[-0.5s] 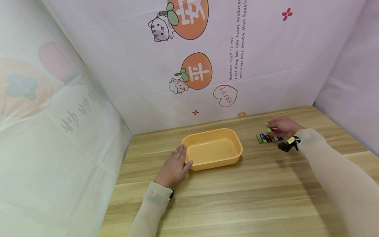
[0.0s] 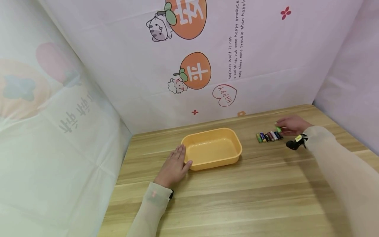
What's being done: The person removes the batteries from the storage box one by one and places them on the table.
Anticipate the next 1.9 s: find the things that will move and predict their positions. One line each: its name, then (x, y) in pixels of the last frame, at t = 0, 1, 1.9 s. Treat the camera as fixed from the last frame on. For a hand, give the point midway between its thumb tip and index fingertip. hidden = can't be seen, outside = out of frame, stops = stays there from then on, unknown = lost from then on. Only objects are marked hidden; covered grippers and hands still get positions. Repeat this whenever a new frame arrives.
green battery: (278, 130) (284, 134) (285, 134)
right hand: (279, 123) (285, 129) (285, 130)

